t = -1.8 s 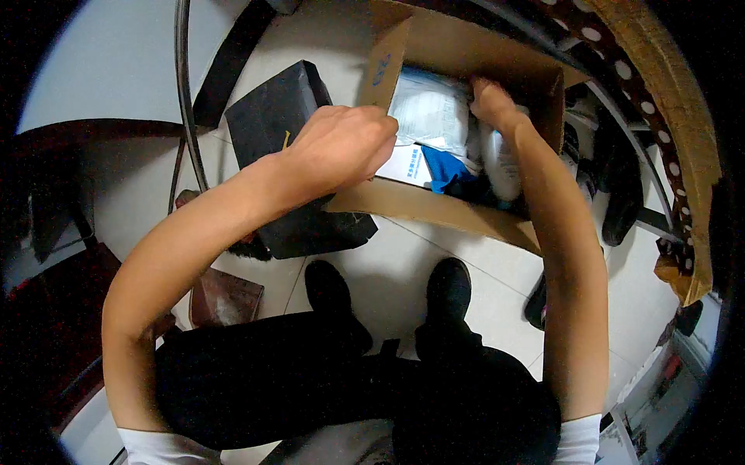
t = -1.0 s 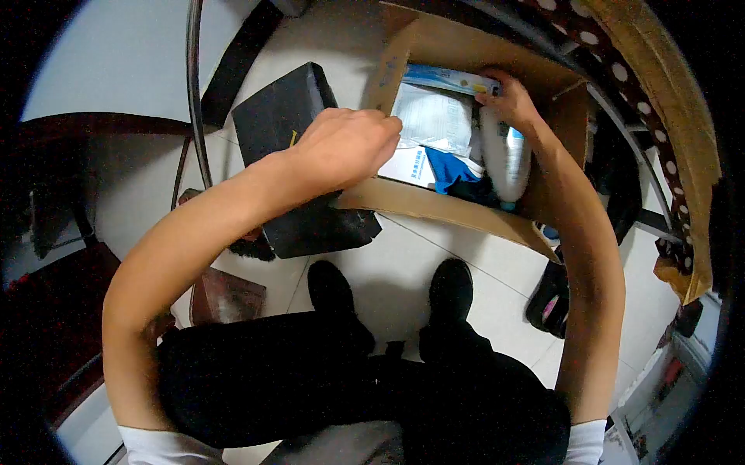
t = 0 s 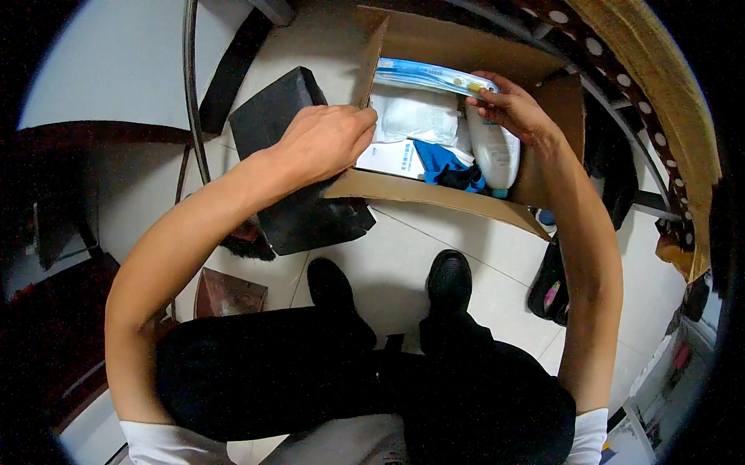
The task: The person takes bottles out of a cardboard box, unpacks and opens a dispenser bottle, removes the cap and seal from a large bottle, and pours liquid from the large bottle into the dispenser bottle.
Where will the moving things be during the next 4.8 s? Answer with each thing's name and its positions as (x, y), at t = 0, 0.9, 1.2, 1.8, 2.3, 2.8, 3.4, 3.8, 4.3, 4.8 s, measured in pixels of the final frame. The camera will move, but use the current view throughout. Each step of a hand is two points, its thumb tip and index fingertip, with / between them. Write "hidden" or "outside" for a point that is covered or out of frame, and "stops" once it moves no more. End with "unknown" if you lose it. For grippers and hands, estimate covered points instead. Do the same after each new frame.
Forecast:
white plastic-wrapped packet: (417, 116) (417, 116) (412, 108) (417, 101) (435, 99) stops
small white carton: (391, 158) (391, 158) (391, 158) (391, 158) (390, 156) (391, 151) (437, 83) (423, 43) outside outside
right hand: (480, 89)/(473, 77) (471, 109)/(465, 79) (456, 126)/(432, 109) (475, 108)/(443, 79) (423, 172)/(412, 138) (428, 164)/(419, 126) (454, 103)/(464, 85) (441, 108)/(445, 57) (395, 18)/outside outside

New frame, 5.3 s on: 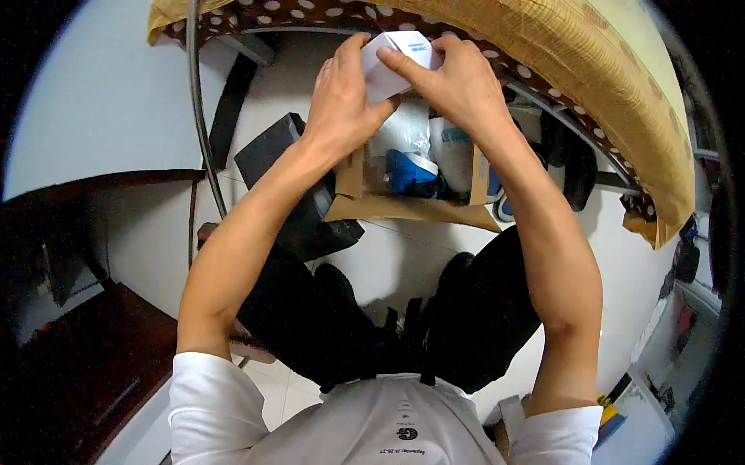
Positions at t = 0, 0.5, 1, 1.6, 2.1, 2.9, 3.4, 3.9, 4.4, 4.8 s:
small white carton: (396, 65) (452, 95) (357, 69) (381, 66) (363, 51) (375, 62) (398, 71) (404, 75) (410, 79) (413, 70)
white tape roll: (421, 163) (420, 161) (418, 160) (416, 160) (462, 103) (527, 32) (567, 7) stops
left hand: (389, 96)/(368, 38) (439, 130)/(424, 58) (371, 101)/(325, 40) (395, 101)/(335, 29) (385, 85)/(314, 26) (400, 101)/(328, 31) (413, 109)/(351, 33) (426, 124)/(371, 37) (433, 132)/(393, 46) (417, 109)/(380, 34)
right hand: (381, 63)/(436, 61) (428, 81)/(488, 96) (403, 123)/(405, 127) (432, 166)/(427, 153) (465, 128)/(453, 114) (545, 54)/(528, 52) (500, 67)/(489, 63) (498, 74)/(496, 65) (449, 95)/(459, 61) (418, 105)/(460, 51)

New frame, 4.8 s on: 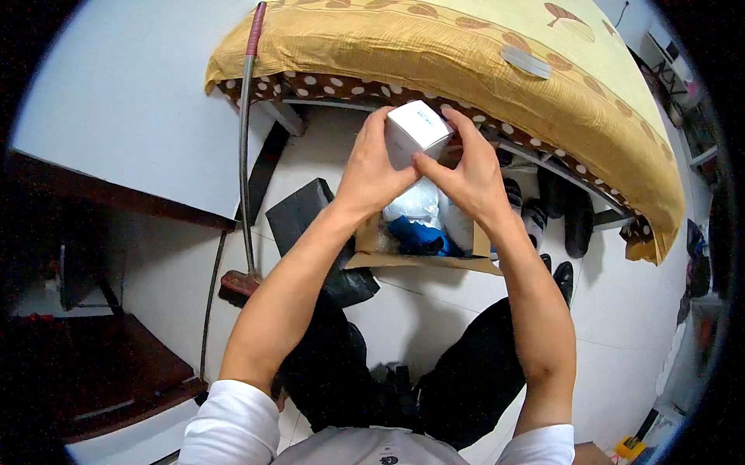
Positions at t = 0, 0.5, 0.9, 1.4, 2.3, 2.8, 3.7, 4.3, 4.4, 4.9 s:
small white carton: (416, 135) (401, 145) (383, 142) (394, 147) (394, 152) (386, 161) (382, 151) (396, 172) (402, 175) (416, 182)
white pump dispenser bottle: hidden hidden hidden hidden (418, 156) (420, 158) (422, 142) (452, 135) (465, 128) (475, 128)
white pump head with tube: hidden hidden hidden hidden (418, 156) (422, 158) (455, 134) (486, 107) (503, 101) (511, 100)
left hand: (418, 163)/(390, 107) (397, 164)/(405, 118) (415, 162)/(429, 134) (398, 165)/(409, 119) (398, 173)/(400, 118) (399, 178)/(422, 131) (390, 168)/(403, 117) (410, 186)/(406, 128) (414, 192)/(409, 134) (426, 197)/(420, 133)
right hand: (417, 157)/(447, 115) (418, 156)/(439, 145) (425, 157)/(445, 144) (418, 159)/(429, 124) (434, 159)/(429, 144) (442, 165)/(434, 148) (457, 144)/(454, 121) (495, 103)/(478, 90) (509, 98)/(489, 86) (519, 100)/(501, 84)

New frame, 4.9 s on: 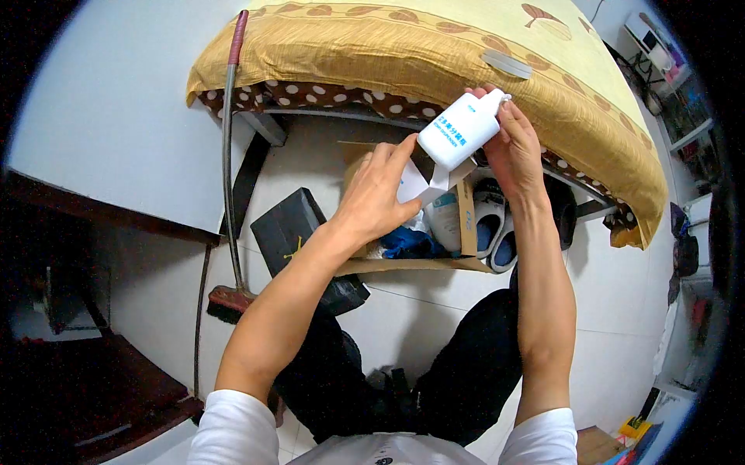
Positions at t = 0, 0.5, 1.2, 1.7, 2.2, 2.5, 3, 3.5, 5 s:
small white carton: (405, 186) (409, 194) (394, 175) (394, 180) (398, 200) (404, 217) (405, 219) (409, 220) (392, 231)
white pump dispenser bottle: (460, 130) (456, 142) (463, 132) (459, 136) (439, 146) (440, 143) (442, 145) (444, 145) (437, 151)
white pump head with tube: (495, 101) (481, 105) (498, 104) (492, 104) (469, 108) (459, 100) (464, 101) (464, 99) (459, 111)
left hand: (415, 200)/(407, 137) (423, 204)/(416, 140) (407, 188)/(396, 133) (407, 192)/(399, 142) (415, 194)/(406, 145) (422, 199)/(407, 156) (424, 200)/(409, 163) (424, 202)/(411, 160) (452, 192)/(426, 142)
right hand: (503, 101)/(484, 87) (489, 101)/(473, 90) (502, 98)/(482, 93) (492, 100)/(477, 90) (459, 112)/(462, 86) (424, 146)/(472, 75) (427, 134)/(462, 85) (430, 128)/(463, 81) (429, 141)/(450, 103)

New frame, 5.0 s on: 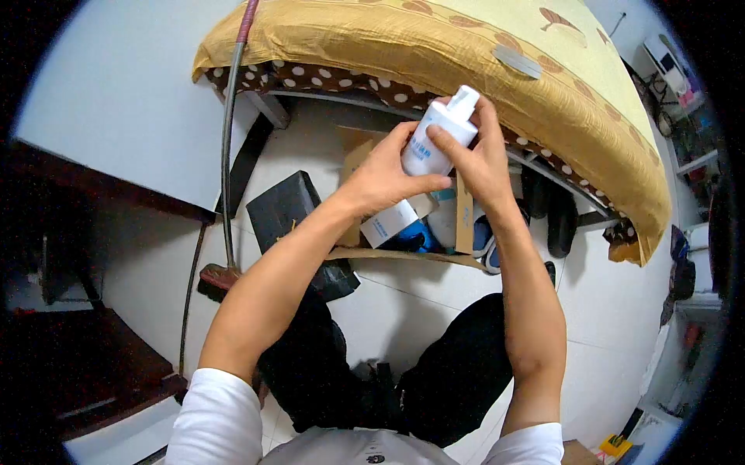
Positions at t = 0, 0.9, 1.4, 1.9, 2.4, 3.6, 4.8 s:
white pump dispenser bottle: (438, 141) (422, 166) (411, 157) (401, 140) (393, 140) (379, 133) (385, 138)
white pump head with tube: (463, 102) (462, 127) (444, 129) (443, 120) (429, 122) (470, 102) (412, 125)
left hand: (449, 183)/(428, 132) (422, 206)/(422, 170) (413, 200)/(410, 153) (398, 169)/(386, 118) (390, 170)/(378, 120) (369, 164)/(362, 116) (385, 172)/(376, 121)
right hand: (429, 129)/(454, 93) (436, 125)/(435, 127) (427, 132)/(436, 111) (424, 118)/(436, 130) (429, 121)/(433, 108) (471, 106)/(475, 85) (421, 141)/(418, 96)

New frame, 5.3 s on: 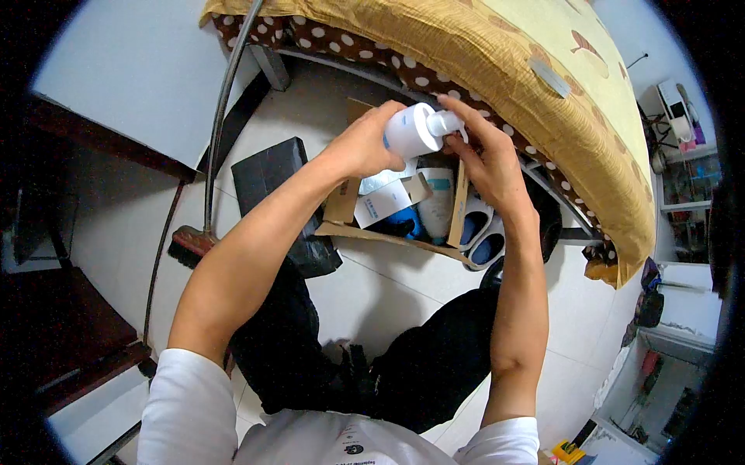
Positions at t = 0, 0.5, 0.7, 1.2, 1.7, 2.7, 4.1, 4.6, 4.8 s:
white pump dispenser bottle: (412, 131) (413, 139) (414, 140) (411, 140) (414, 143) (414, 140) (439, 126) (518, 190) (532, 271)
white pump head with tube: (446, 123) (448, 133) (452, 131) (447, 133) (448, 133) (454, 138) (472, 103) (555, 189) (546, 272)
left hand: (400, 168)/(404, 114) (397, 176)/(409, 125) (401, 179)/(411, 125) (394, 177)/(405, 124) (398, 181)/(410, 131) (394, 171)/(405, 120) (436, 170)/(431, 113) (469, 179)/(455, 122) (503, 235)/(509, 194)
right hand: (443, 138)/(446, 103) (437, 147)/(445, 120) (439, 149)/(451, 111) (438, 150)/(452, 112) (440, 151)/(447, 117) (444, 142)/(449, 121) (437, 145)/(458, 103) (503, 200)/(529, 185) (498, 269)/(521, 258)

